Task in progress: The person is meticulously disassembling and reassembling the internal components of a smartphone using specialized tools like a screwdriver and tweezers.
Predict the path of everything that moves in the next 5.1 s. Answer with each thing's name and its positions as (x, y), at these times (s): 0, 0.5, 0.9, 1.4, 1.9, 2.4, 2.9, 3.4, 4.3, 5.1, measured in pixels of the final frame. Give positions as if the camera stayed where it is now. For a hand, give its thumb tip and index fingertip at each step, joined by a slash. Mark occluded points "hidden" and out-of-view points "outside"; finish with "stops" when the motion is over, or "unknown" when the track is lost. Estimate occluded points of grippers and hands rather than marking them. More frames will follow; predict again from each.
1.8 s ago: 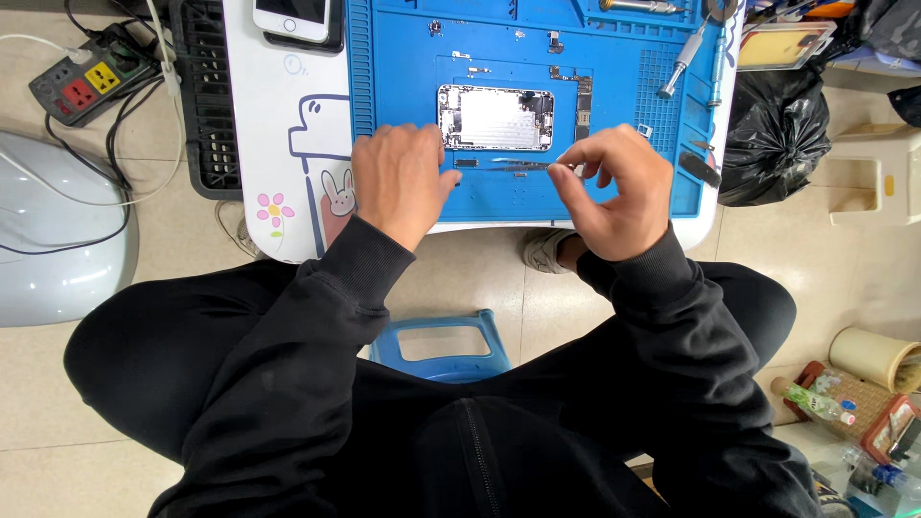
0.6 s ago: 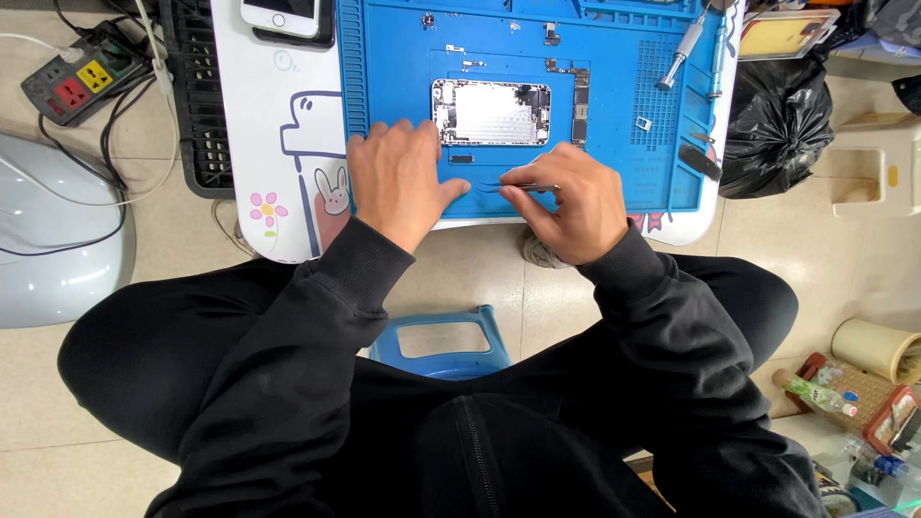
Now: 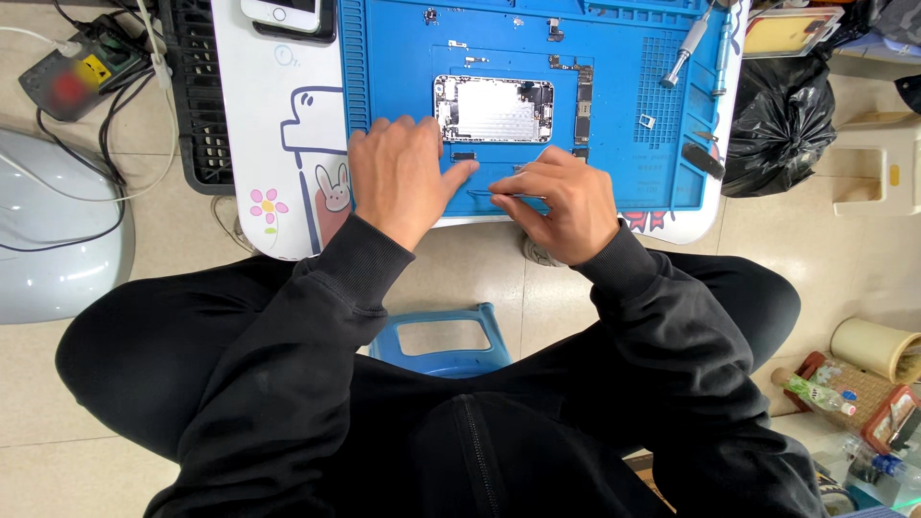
curved metal tweezers: (515, 194) (508, 184) (513, 179) (513, 179) (516, 178) (523, 182) (521, 182) (518, 177) (509, 180) (642, 93)
left hand: (469, 163)/(432, 161) (461, 150)/(430, 161) (460, 152)/(430, 161) (459, 152)/(429, 161) (460, 152)/(429, 161) (459, 153)/(429, 160) (458, 152)/(428, 159) (458, 133)/(436, 136) (461, 149)/(435, 138) (463, 145)/(427, 143)
right hand: (498, 190)/(495, 194) (495, 179)/(491, 181) (504, 171)/(501, 176) (504, 171)/(498, 176) (504, 171)/(501, 175) (512, 174)/(509, 181) (509, 176)/(506, 183) (506, 172)/(499, 175) (499, 175)/(493, 172) (645, 102)/(642, 76)

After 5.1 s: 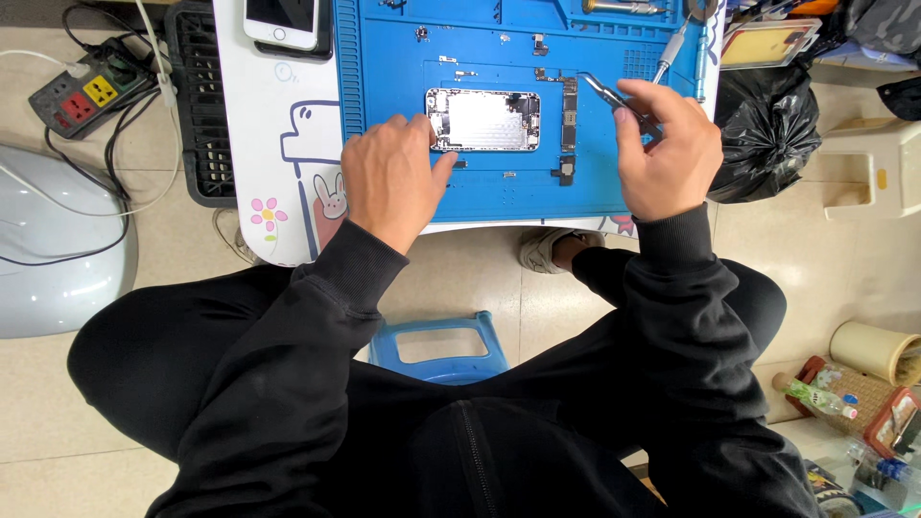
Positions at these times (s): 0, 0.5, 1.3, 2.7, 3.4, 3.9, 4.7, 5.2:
curved metal tweezers: (616, 99) (634, 115) (634, 131) hidden hidden hidden hidden hidden
blue precision screwdriver: (701, 68) (701, 68) (701, 68) (590, 90) (567, 107) (549, 117) stops
left hand: (454, 154)/(420, 152) (451, 149)/(425, 134) (513, 164)/(510, 143) (531, 187)/(522, 135) (529, 189)/(520, 137) stops
right hand: (625, 110)/(620, 85) (635, 128)/(636, 109) (716, 56)/(728, 66) (577, 87)/(592, 82) (549, 108)/(562, 105) (539, 103)/(564, 110) (551, 109)/(548, 103) (541, 111)/(564, 114)

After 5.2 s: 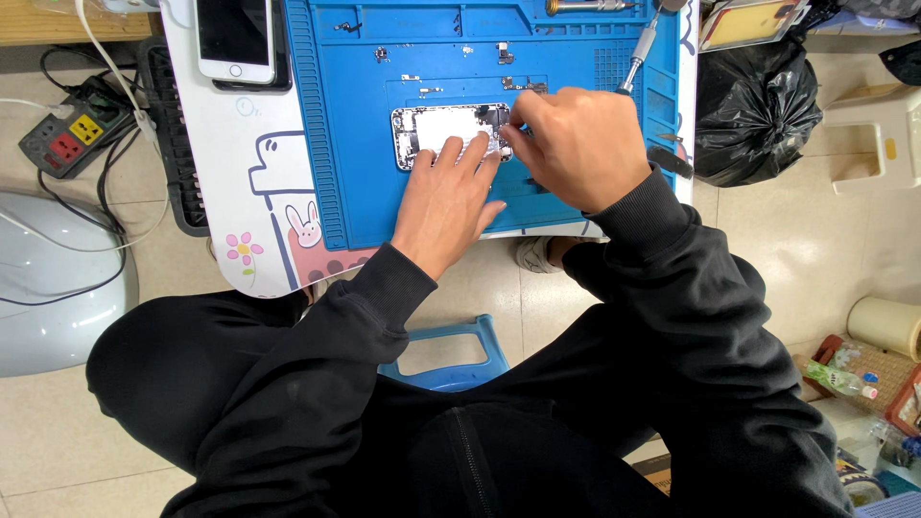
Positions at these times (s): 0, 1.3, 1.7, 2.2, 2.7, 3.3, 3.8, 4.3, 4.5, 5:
blue precision screwdriver: (518, 132) (523, 134) (525, 132) (528, 129) (527, 132) (546, 116) (561, 141) (479, 215) (467, 216) (462, 219)
left hand: (501, 205)/(490, 151) (503, 205)/(493, 149) (502, 206)/(492, 150) (501, 205)/(493, 149) (500, 206)/(493, 151) (496, 197)/(492, 153) (426, 158)/(417, 156) (384, 197)/(376, 188) stops
right hand: (507, 124)/(530, 126) (536, 137)/(519, 123) (526, 137)/(520, 124) (517, 128)/(522, 112) (524, 134)/(523, 120) (533, 117)/(546, 102) (532, 121)/(559, 135) (459, 210)/(466, 204) (454, 210)/(455, 203) (449, 215)/(448, 208)

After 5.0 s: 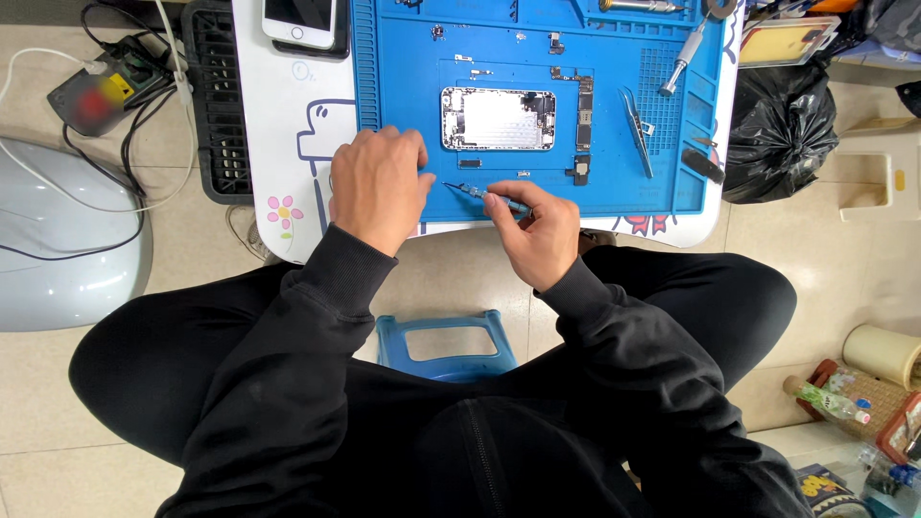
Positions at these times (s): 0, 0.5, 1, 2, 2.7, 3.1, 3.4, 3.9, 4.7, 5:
blue precision screwdriver: (504, 201) (503, 203) (503, 205) (538, 183) (566, 168) (566, 168) (563, 170) stops
left hand: (428, 175)/(418, 164) (429, 176)/(417, 165) (438, 179)/(418, 166) (442, 180)/(436, 163) (437, 178)/(435, 155) stops
right hand: (490, 196)/(489, 190) (488, 196)/(488, 192) (488, 198)/(487, 192) (526, 173)/(523, 173) (558, 158)/(555, 159) (559, 158)/(556, 158) (555, 159)/(552, 159) stops

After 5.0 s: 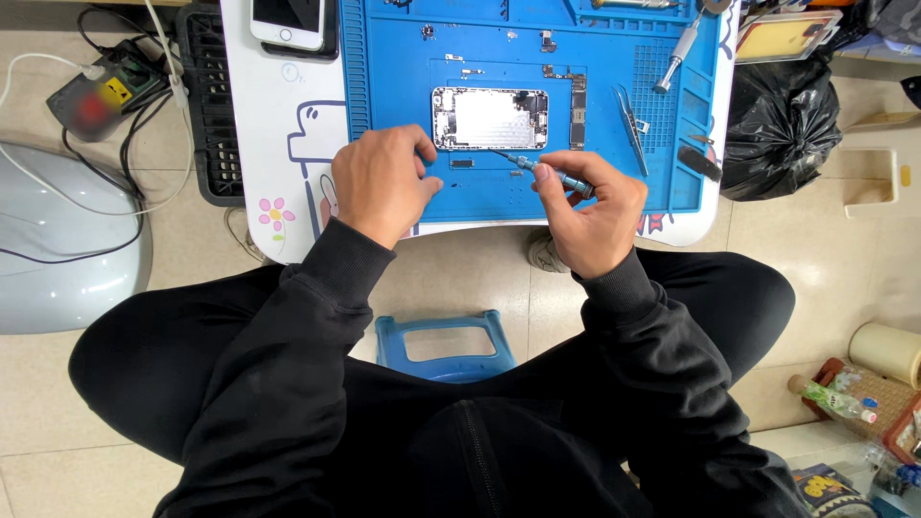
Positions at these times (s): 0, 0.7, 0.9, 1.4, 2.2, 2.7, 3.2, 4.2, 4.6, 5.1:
blue precision screwdriver: (551, 173) (551, 172) (550, 171) (559, 169) (556, 172) (563, 165) (622, 98) (579, 119) stops
left hand: (430, 182)/(427, 153) (430, 181)/(427, 151) (427, 181)/(427, 151) (425, 170)/(426, 152) (431, 182)/(425, 153) (432, 168)/(427, 153) (502, 163)/(500, 148) (525, 171)/(528, 141) stops
right hand: (541, 163)/(539, 161) (543, 161)/(541, 161) (545, 158)/(542, 159) (549, 155)/(547, 155) (548, 158)/(546, 158) (557, 152)/(554, 150) (591, 87)/(612, 98) (559, 117)/(566, 118) stops

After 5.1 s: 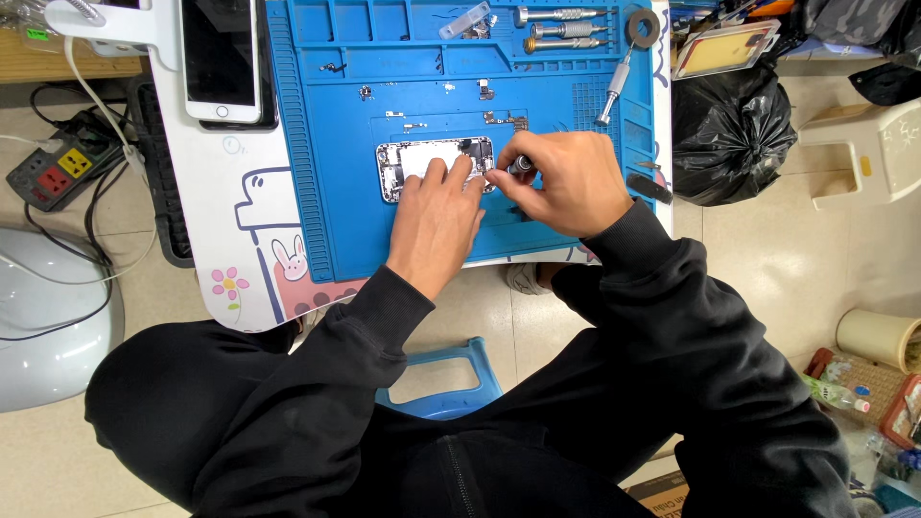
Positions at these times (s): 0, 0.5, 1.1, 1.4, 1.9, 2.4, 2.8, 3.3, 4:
blue precision screwdriver: (515, 167) (518, 164) (506, 169) (499, 171) (496, 172) (496, 176) (504, 180) stops
right hand: (498, 164)/(504, 167) (499, 164)/(503, 165) (494, 163)/(502, 163) (497, 164)/(493, 158) (496, 166)/(490, 159) (500, 168)/(496, 156) (503, 179)/(494, 161) stops

